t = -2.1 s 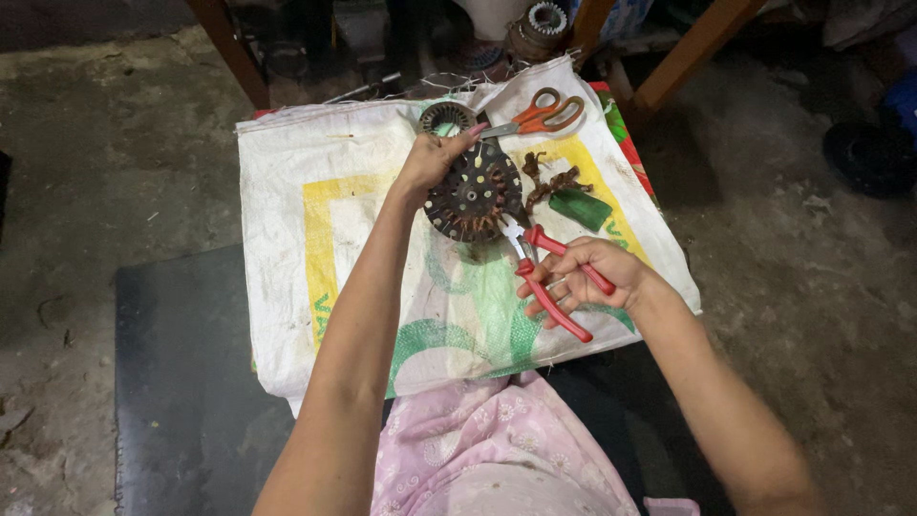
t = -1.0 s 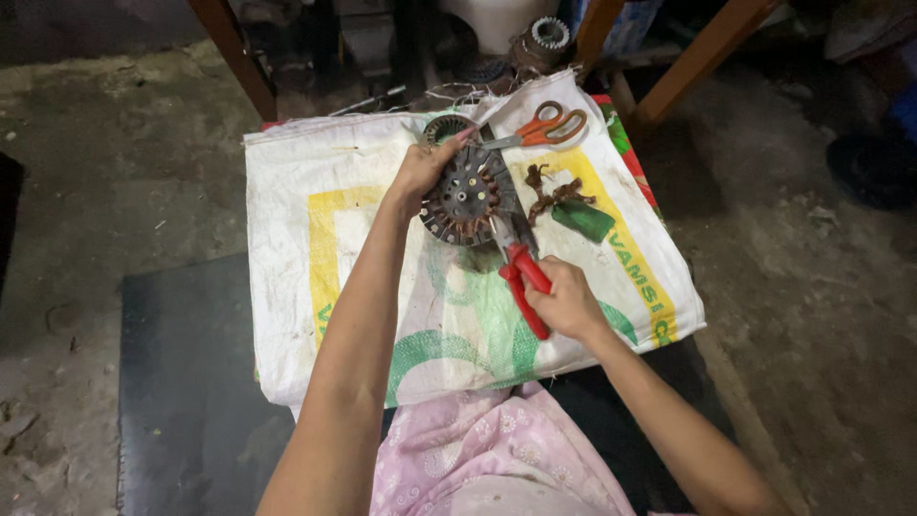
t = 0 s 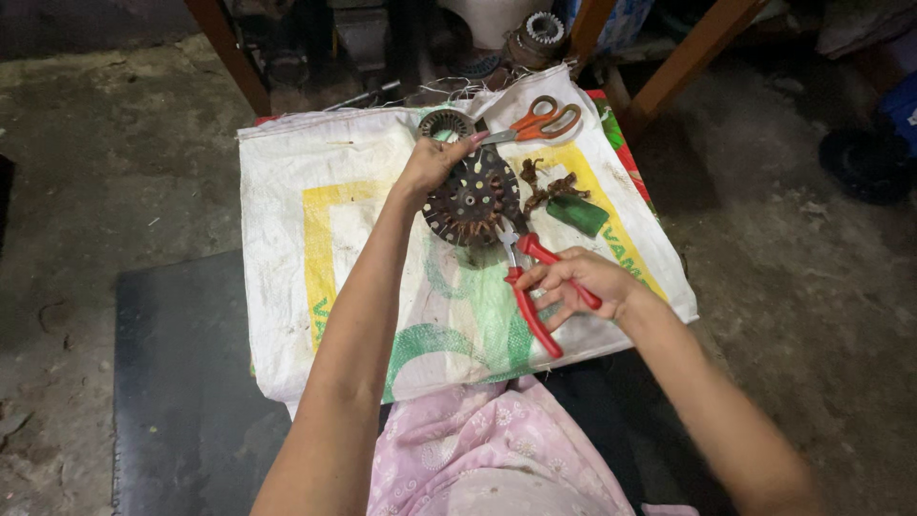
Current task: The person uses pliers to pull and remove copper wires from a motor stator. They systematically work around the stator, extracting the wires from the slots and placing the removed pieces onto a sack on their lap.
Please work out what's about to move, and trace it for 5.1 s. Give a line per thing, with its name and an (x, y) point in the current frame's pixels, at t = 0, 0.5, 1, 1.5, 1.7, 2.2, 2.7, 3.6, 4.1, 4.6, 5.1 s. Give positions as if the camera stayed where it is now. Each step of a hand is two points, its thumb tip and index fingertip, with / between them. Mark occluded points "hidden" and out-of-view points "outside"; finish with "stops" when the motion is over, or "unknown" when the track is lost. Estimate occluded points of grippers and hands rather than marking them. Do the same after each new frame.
left hand: (474, 139)/(477, 156) (468, 133)/(470, 159) (472, 133)/(475, 146) (474, 135)/(477, 143) (475, 132)/(473, 155) (478, 134)/(475, 159) (482, 132)/(480, 157) (492, 141)/(472, 170) (486, 141)/(480, 164) (488, 130)/(479, 157) (495, 137)/(475, 165)
right hand: (548, 278)/(524, 285) (536, 286)/(523, 280) (535, 290)/(524, 291) (535, 291)/(516, 285) (545, 289)/(516, 278) (569, 277)/(536, 277) (563, 281)/(540, 276) (554, 290)/(543, 285) (534, 278)/(534, 276) (529, 285)/(524, 278) (530, 287)/(533, 277)

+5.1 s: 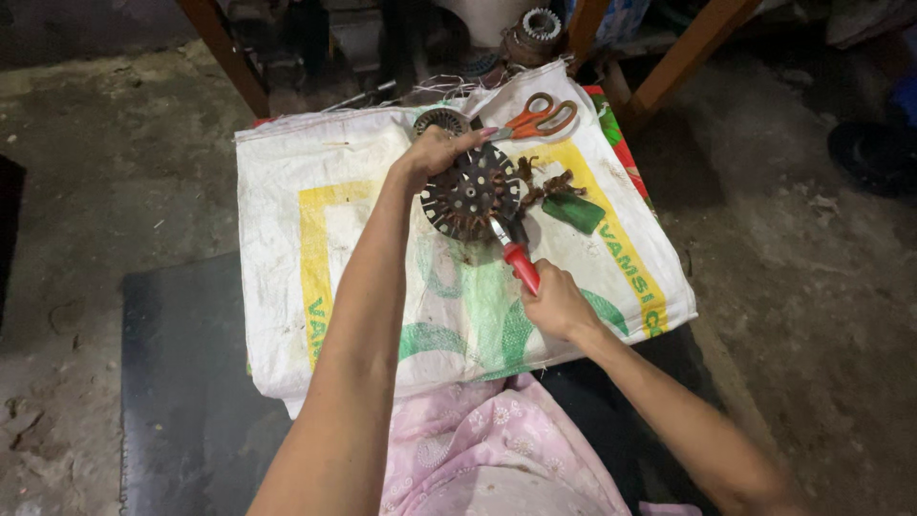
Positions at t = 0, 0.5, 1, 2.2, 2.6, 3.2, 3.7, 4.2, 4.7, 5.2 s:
round motor stator with copper windings: (470, 192) (468, 190) (467, 191) (467, 187) (466, 195) (453, 201) (452, 202) (450, 204) (471, 198) (473, 204)
red-handled pliers: (520, 264) (528, 261) (534, 260) (535, 252) (533, 260) (519, 273) (520, 275) (511, 277) (533, 271) (534, 276)
left hand: (487, 136)/(469, 165) (483, 133)/(477, 156) (482, 133)/(474, 159) (474, 127)/(476, 151) (476, 136)/(469, 166) (473, 150)/(458, 174) (477, 151)/(450, 174) (477, 153)/(460, 173) (495, 149)/(463, 170) (495, 155)/(477, 172)
right hand: (523, 286)/(527, 276) (529, 294)/(528, 286) (546, 290)/(532, 287) (539, 271)/(550, 263) (526, 276)/(544, 250) (520, 274)/(511, 293) (524, 275)/(511, 293) (511, 294)/(505, 300) (523, 297)/(525, 293) (519, 307)/(539, 301)

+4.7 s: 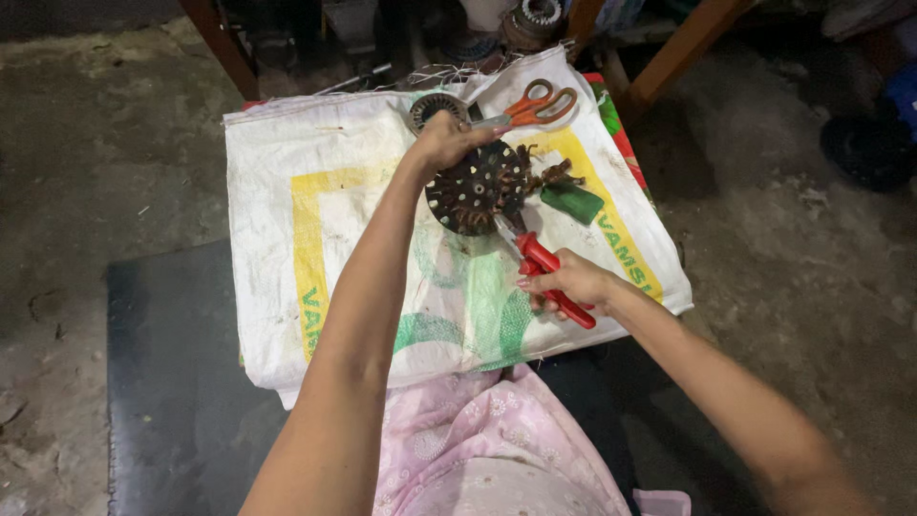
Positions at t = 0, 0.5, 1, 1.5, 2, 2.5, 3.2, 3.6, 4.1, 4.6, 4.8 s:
red-handled pliers: (537, 261) (537, 266) (532, 263) (534, 261) (557, 237) (565, 222) (565, 213) (570, 205) (567, 218) (563, 222) (564, 225)
left hand: (499, 136)/(465, 157) (500, 141)/(480, 159) (484, 127)/(462, 157) (480, 129)/(477, 149) (479, 123)/(474, 146) (482, 118)/(476, 143) (481, 115)/(475, 140) (488, 111)/(476, 137) (482, 112)/(482, 128) (487, 113)/(480, 143) (485, 120)/(480, 144)
right hand: (526, 288)/(529, 283) (522, 297)/(542, 291) (536, 292)/(541, 262) (543, 287)/(551, 281) (572, 256)/(575, 239) (581, 232)/(584, 213) (581, 218)/(584, 206) (589, 212)/(595, 203) (587, 227)/(586, 215) (583, 245)/(579, 223) (581, 241)/(578, 227)

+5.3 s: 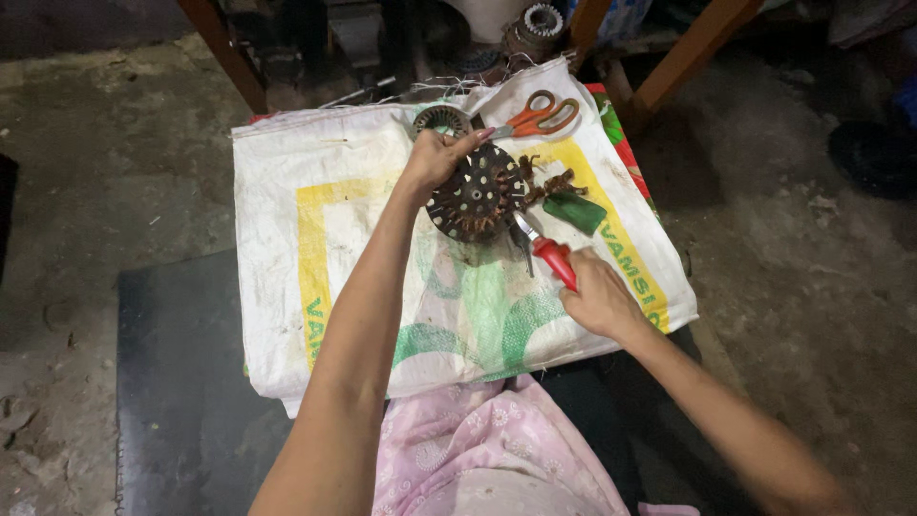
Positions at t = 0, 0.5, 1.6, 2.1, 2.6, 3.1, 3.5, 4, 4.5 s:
red-handled pliers: (555, 261) (540, 267) (535, 268) (550, 250) (538, 265) (535, 264) (536, 268) (536, 269) (544, 265)
left hand: (483, 135)/(481, 159) (484, 138)/(478, 162) (480, 146)/(474, 168) (479, 133)/(481, 151) (486, 139)/(474, 162) (495, 136)/(479, 159) stops
right hand: (568, 292)/(575, 277) (556, 300)/(538, 291) (541, 294)/(542, 296) (534, 273)/(540, 265) (523, 301)/(531, 288) (519, 301)/(523, 284) (523, 297)/(535, 285) (542, 300)/(528, 275) (554, 300)/(539, 293)

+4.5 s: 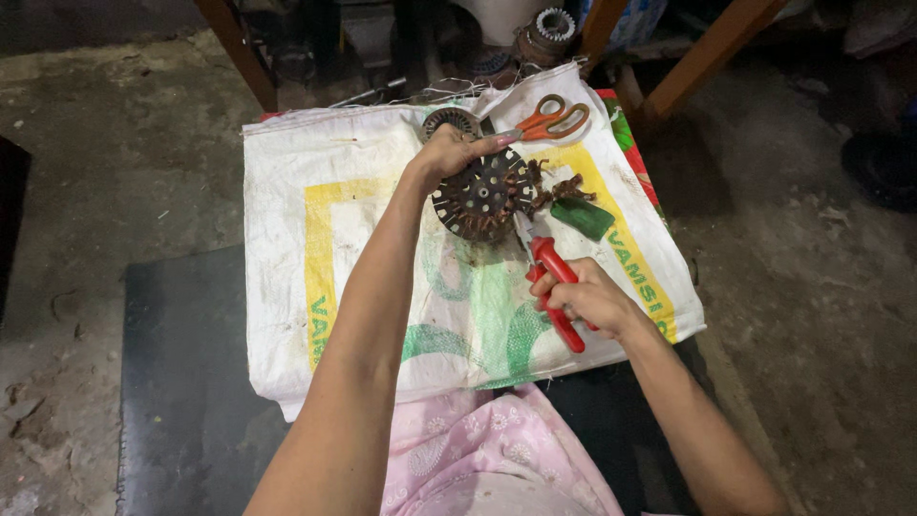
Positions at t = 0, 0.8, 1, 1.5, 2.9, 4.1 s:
round motor stator with copper windings: (483, 193) (481, 195) (481, 194) (478, 195) (456, 171) (476, 192)
left hand: (503, 143)/(487, 161) (501, 147)/(485, 163) (497, 145)/(484, 160) (497, 144)/(484, 166) (456, 118)/(458, 143) (491, 140)/(483, 158)
right hand: (556, 303)/(541, 296) (550, 298)/(547, 294) (553, 297)/(550, 293) (550, 290)/(548, 290) (516, 282)/(530, 283) (544, 301)/(536, 297)

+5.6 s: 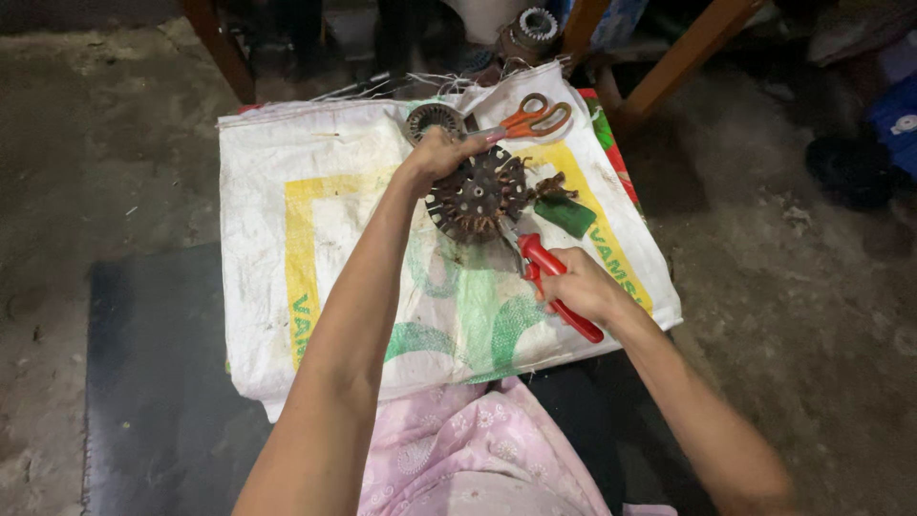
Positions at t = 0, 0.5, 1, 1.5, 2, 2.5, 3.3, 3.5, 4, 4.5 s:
round motor stator with copper windings: (477, 191) (475, 189) (473, 190) (479, 185) (477, 195) (476, 196) (481, 201) (482, 201) (487, 212) (481, 198)
red-handled pliers: (542, 265) (529, 271) (523, 271) (525, 267) (530, 282) (538, 277) (547, 270) (551, 264) (548, 277) (542, 272)
left hand: (490, 141)/(477, 160) (493, 139)/(477, 164) (494, 140)/(481, 164) (489, 135)/(477, 158) (494, 146)/(480, 166) (495, 146)/(479, 167) (499, 152)/(476, 160) (499, 153)/(484, 159) (515, 168)/(478, 182) (496, 147)/(482, 165)
right hand: (543, 291)/(532, 282) (528, 299)/(522, 286) (531, 292)/(525, 281) (526, 291)/(539, 274) (535, 312)/(525, 302) (546, 305)/(532, 299) (552, 288)/(551, 278) (553, 281)/(550, 281) (549, 297)/(542, 292) (542, 302)/(544, 290)

